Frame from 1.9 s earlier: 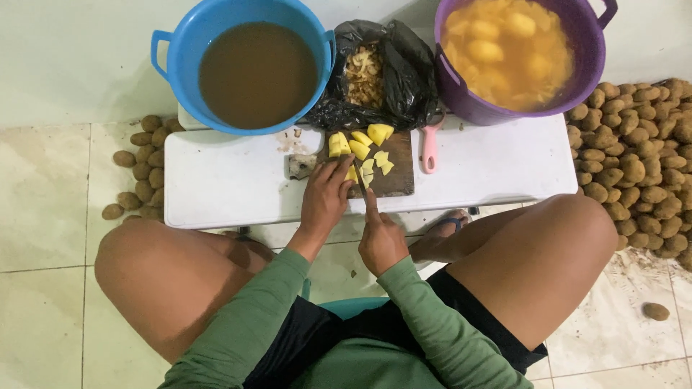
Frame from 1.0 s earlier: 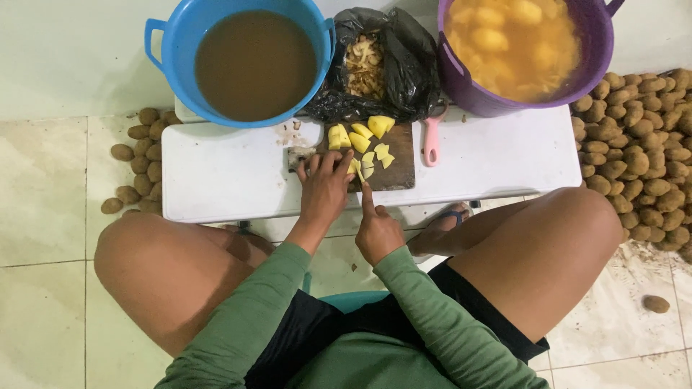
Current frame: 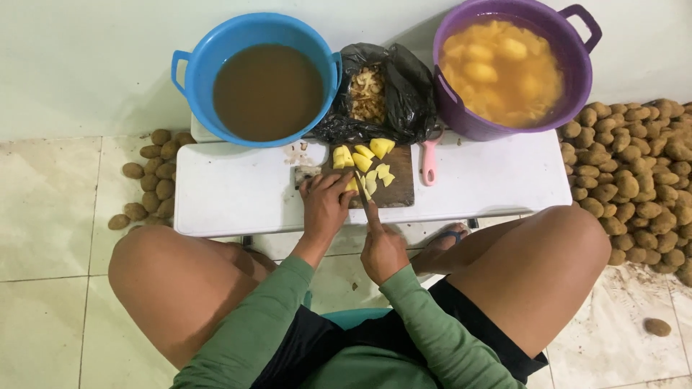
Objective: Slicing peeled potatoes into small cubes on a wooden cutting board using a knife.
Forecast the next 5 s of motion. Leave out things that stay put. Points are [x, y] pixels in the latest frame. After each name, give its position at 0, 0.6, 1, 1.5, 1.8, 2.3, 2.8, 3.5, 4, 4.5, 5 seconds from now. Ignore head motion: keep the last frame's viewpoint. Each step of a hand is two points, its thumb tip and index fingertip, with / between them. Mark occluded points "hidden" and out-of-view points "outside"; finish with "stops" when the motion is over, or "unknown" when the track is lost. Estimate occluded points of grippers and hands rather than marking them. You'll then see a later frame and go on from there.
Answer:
kitchen knife: [364, 194] [365, 192] [365, 193] [364, 194] [363, 192] [364, 194] [379, 199] [363, 196] stops
right hand: [373, 234]/[371, 199] [372, 234]/[372, 201] [373, 236]/[372, 201] [370, 235]/[370, 201] [367, 232]/[367, 199] [368, 233]/[368, 197] [387, 237]/[383, 204] [373, 232]/[370, 199] [369, 235]/[370, 200] stops

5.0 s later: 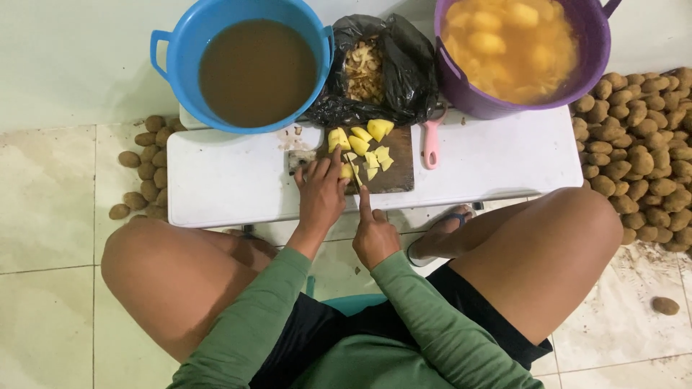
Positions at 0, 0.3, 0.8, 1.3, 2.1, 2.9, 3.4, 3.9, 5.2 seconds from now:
kitchen knife: [359, 183] [358, 183] [359, 184] [359, 184] [384, 185] [394, 202] [371, 189] [369, 192] [368, 184]
left hand: [346, 177]/[339, 150] [347, 177]/[342, 160] [346, 180]/[340, 165] [348, 179]/[340, 167] [344, 181]/[340, 163] [356, 181]/[353, 159] [345, 180]/[343, 165] [344, 181]/[340, 164] [352, 174]/[348, 163]
right hand: [365, 226]/[365, 188] [364, 227]/[366, 189] [363, 225]/[366, 188] [366, 226]/[365, 187] [395, 219]/[390, 188] [408, 234]/[403, 207] [376, 220]/[373, 185] [377, 224]/[376, 198] [379, 223]/[378, 188]

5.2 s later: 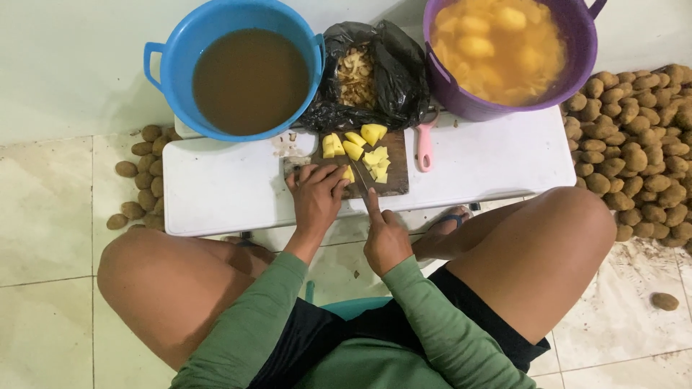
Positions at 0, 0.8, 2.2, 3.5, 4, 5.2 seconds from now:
right hand: [375, 226]/[373, 191] [371, 233]/[371, 192] [383, 243]/[376, 199] [367, 237]/[363, 192] [382, 245]/[376, 202] [366, 237]/[365, 193]

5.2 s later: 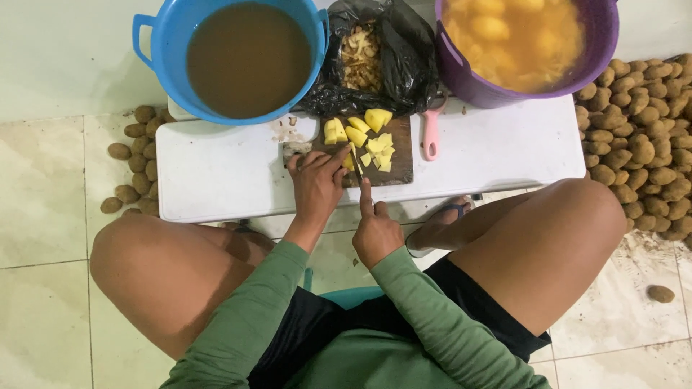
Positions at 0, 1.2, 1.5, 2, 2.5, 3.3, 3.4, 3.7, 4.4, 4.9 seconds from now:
right hand: [369, 227]/[368, 181] [375, 220]/[375, 181] [373, 220]/[372, 179] [368, 224]/[367, 180] [381, 239]/[376, 194] [375, 227]/[374, 183] [373, 227]/[372, 182] [371, 229]/[370, 181] stops

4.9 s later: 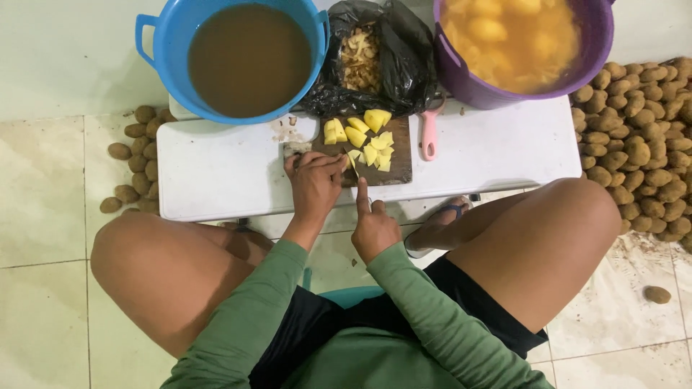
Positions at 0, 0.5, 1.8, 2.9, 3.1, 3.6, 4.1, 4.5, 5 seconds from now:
right hand: [368, 226]/[364, 181] [376, 231]/[372, 185] [377, 237]/[372, 191] [374, 231]/[370, 187] [371, 233]/[366, 186] [368, 230]/[364, 181] [369, 230]/[363, 184] [378, 235]/[374, 191] [368, 227]/[362, 183]

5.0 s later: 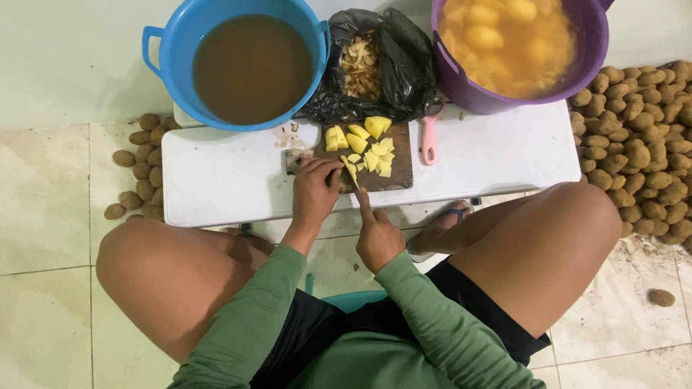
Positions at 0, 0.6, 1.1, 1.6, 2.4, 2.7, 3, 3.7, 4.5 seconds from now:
kitchen knife: [355, 186] [383, 178] [385, 184] [392, 181] [385, 183] [385, 187] [385, 188] [375, 190] [371, 176]
peeled potato chunk: [356, 143] [356, 143] [356, 143] [356, 143] [356, 143] [356, 144] [356, 150] [344, 172] [356, 168]
left hand: [339, 168]/[342, 165] [363, 177]/[369, 167] [386, 181]/[384, 174] [395, 187]/[395, 175] [342, 161]/[344, 141] [353, 158]/[356, 145] [355, 154]/[359, 142] [348, 170]/[341, 152] [356, 172]/[350, 163]
right hand: [369, 230]/[363, 187] [394, 215]/[392, 181] [408, 225]/[395, 192] [418, 212]/[398, 195] [404, 216]/[398, 192] [402, 222]/[396, 194] [400, 221]/[396, 193] [391, 222]/[387, 194] [382, 222]/[382, 188]

